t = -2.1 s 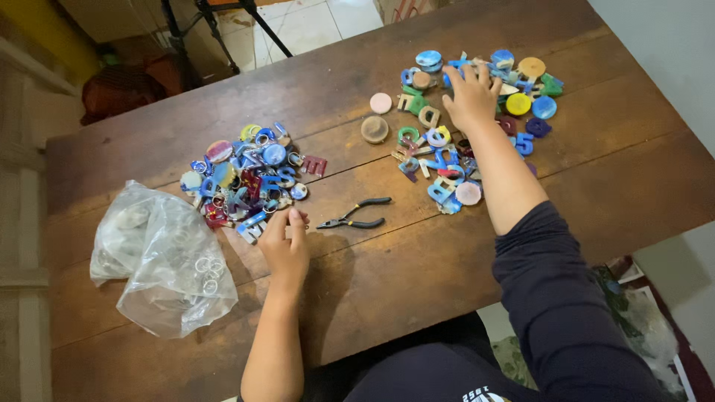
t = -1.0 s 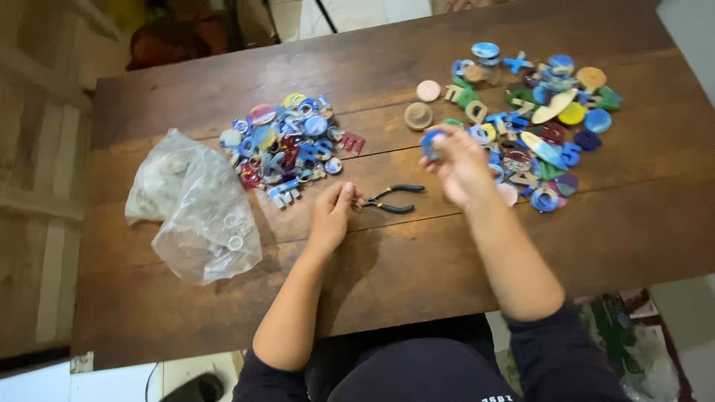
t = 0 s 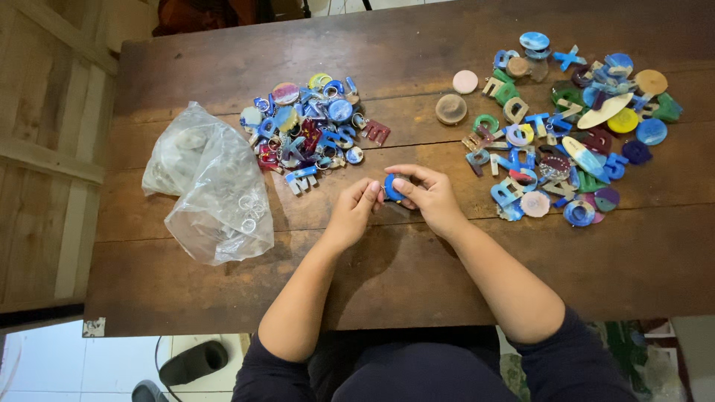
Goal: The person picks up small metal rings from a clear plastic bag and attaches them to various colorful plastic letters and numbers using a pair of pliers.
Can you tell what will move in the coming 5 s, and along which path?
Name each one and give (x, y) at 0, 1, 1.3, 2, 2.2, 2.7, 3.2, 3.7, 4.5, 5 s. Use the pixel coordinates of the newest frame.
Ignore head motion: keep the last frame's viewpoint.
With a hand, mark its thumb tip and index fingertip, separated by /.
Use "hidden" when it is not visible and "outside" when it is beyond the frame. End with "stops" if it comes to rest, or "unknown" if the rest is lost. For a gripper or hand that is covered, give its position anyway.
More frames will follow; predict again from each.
blue resin letter charm: (393, 188) (397, 189) (395, 176) (390, 185) (387, 182) (393, 193) (390, 199) (375, 193) (362, 182) hidden
black-handled pliers: (408, 202) (408, 202) (408, 202) (408, 202) (408, 202) (408, 202) (408, 202) (403, 200) (406, 182) (399, 185)
metal key ring with chain: (379, 199) (385, 200) (387, 199) hidden hidden hidden hidden hidden (367, 184) (363, 183)
left hand: (376, 181)/(382, 202) (382, 185)/(386, 205) (386, 184)/(394, 202) (381, 182)/(395, 196) (383, 184)/(396, 197) (365, 180)/(358, 156) (391, 192)/(389, 188) (372, 184)/(374, 183) (359, 180)/(359, 179) (357, 178)/(358, 176)
right hand: (394, 181)/(390, 167) (396, 180)/(391, 172) (398, 179)/(405, 156) (390, 194)/(381, 176) (394, 192)/(384, 173) (396, 190)/(389, 171) (393, 189)/(393, 172) (407, 181)/(414, 174) (410, 191)/(420, 190) (406, 194)/(418, 193)

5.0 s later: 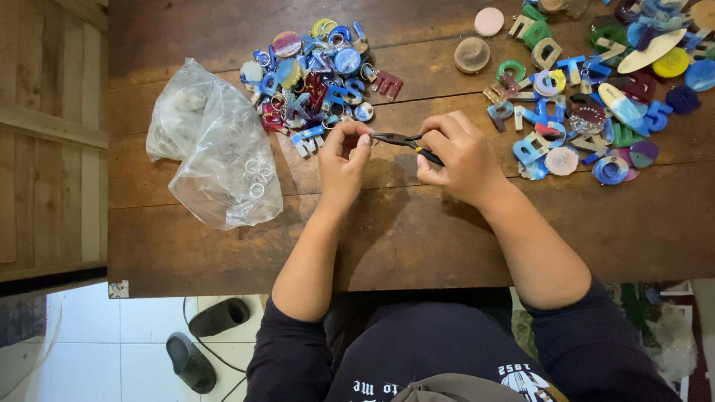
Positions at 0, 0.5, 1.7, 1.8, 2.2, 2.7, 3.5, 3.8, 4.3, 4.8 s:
left hand: (366, 136)/(366, 134) (367, 135)/(369, 132) (368, 129)/(378, 120) (369, 129)/(377, 119) (366, 131)/(371, 129) (365, 132)/(369, 130) (359, 128)/(363, 127) stops
right hand: (420, 152)/(432, 151) (420, 155)/(425, 150) (401, 151)/(419, 155) (403, 150)/(421, 154) (400, 148)/(417, 153) (395, 155)/(415, 162) (404, 145)/(416, 148) (405, 142)/(415, 145) (402, 143)/(419, 153) (404, 144)/(426, 155)

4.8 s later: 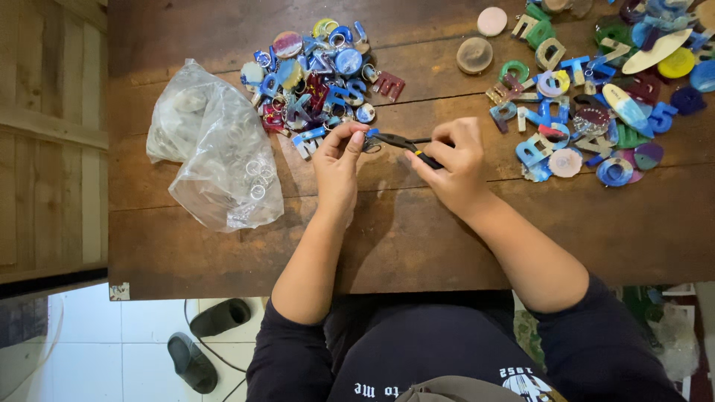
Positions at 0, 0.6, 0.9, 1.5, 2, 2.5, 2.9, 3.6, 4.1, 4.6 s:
right hand: (408, 147)/(430, 159) (402, 155)/(414, 163) (405, 151)/(420, 155) (406, 149)/(423, 154) (406, 147)/(424, 154) (407, 150)/(428, 155) (405, 151)/(427, 151) (405, 155)/(419, 150) (403, 153)/(416, 150) (402, 151)/(421, 160)

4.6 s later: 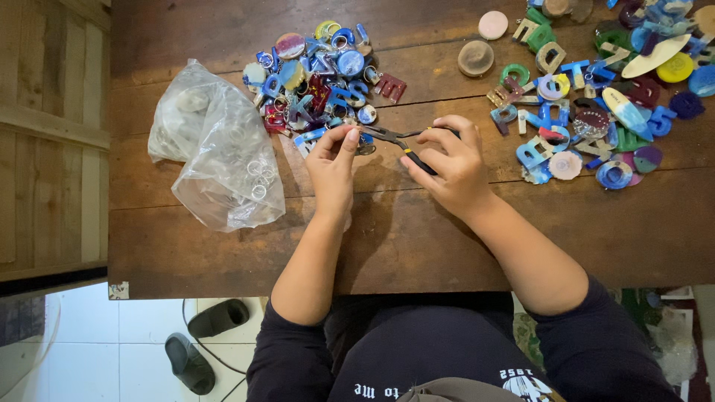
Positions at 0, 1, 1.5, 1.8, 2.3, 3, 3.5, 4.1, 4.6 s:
blue resin letter charm: (364, 141) (369, 144) (365, 143) (354, 136) (324, 99) (327, 92) stops
black-handled pliers: (401, 142) (404, 145) (402, 145) (405, 155) (401, 160) (401, 160) (396, 161) stops
metal key ring with chain: (365, 148) (370, 153) (366, 151) (356, 147) (332, 111) hidden hidden hidden hidden
left hand: (355, 130)/(356, 128) (361, 133)/(361, 130) (358, 132)/(358, 128) (345, 127)/(346, 122) (325, 82)/(319, 77) (323, 96)/(328, 89) (218, 214)/(207, 212) (274, 149)/(263, 153) (238, 173)/(236, 170)
right hand: (403, 152)/(422, 161) (410, 152)/(427, 162) (407, 154)/(424, 162) (409, 159)/(422, 161) (405, 168)/(419, 165) stops

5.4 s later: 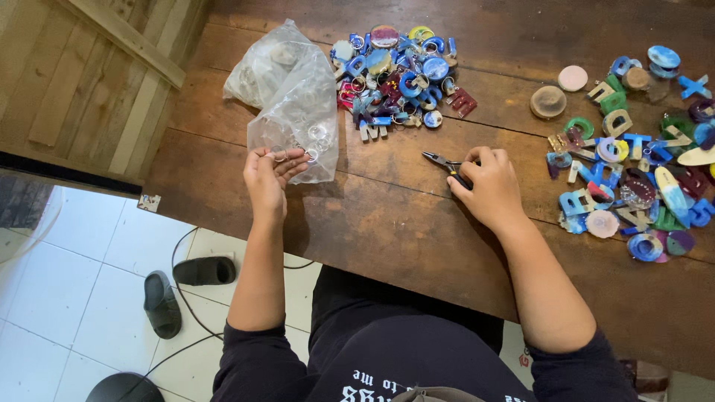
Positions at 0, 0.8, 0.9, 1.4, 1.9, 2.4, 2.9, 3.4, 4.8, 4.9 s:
black-handled pliers: (451, 168) (450, 174) (451, 175) (463, 169) (463, 169) (463, 169) (463, 169) (454, 173) (473, 156) (474, 155)
metal key ring with chain: (278, 156) (334, 179) (360, 170) (437, 146) (449, 149) (452, 152) (466, 159) (430, 127) (430, 133) (435, 131)
left hand: (271, 155)/(271, 152) (324, 172)/(324, 168) (351, 167)/(351, 162) (434, 136)/(434, 133) (442, 146)/(443, 144) (441, 140)/(437, 131) (463, 156)/(468, 153) (434, 127)/(435, 125) (430, 130)/(432, 126) (434, 133)/(437, 129)
right hand: (453, 182)/(467, 181) (452, 192)/(466, 188) (452, 196)/(464, 190) (459, 167)/(464, 164) (452, 165)/(460, 164) (471, 162)/(473, 159) (471, 155)/(472, 155) (453, 193)/(466, 180) (470, 170)/(482, 171) (472, 169)/(484, 171)

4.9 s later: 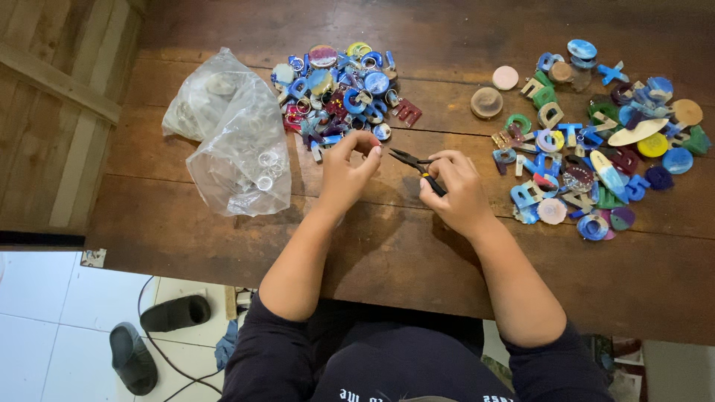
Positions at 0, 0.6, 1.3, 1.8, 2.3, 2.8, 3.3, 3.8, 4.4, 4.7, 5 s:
black-handled pliers: (421, 168) (421, 168) (424, 173) (427, 172) (430, 170) (432, 165) (408, 191) (407, 192) (424, 190) stops
metal key ring with chain: (380, 150) (384, 151) (387, 164) (391, 167) (392, 166) (388, 155) (391, 158) (401, 165) stops
left hand: (379, 151)/(381, 147) (386, 153)/(386, 151) (387, 155)/(390, 152) (390, 151)/(400, 165) (391, 152)/(404, 158) (386, 144)/(389, 142) (384, 144)/(388, 145) (397, 156)/(401, 154) stops
right hand: (423, 180)/(434, 181) (421, 176)/(432, 179) (415, 176)/(424, 170) (423, 172)/(431, 173) (423, 175)/(435, 165) (424, 167)/(430, 161) (409, 198)/(410, 181) (401, 201)/(412, 188) (591, 136)/(600, 126) (575, 136)/(587, 118) (567, 137)/(580, 129)

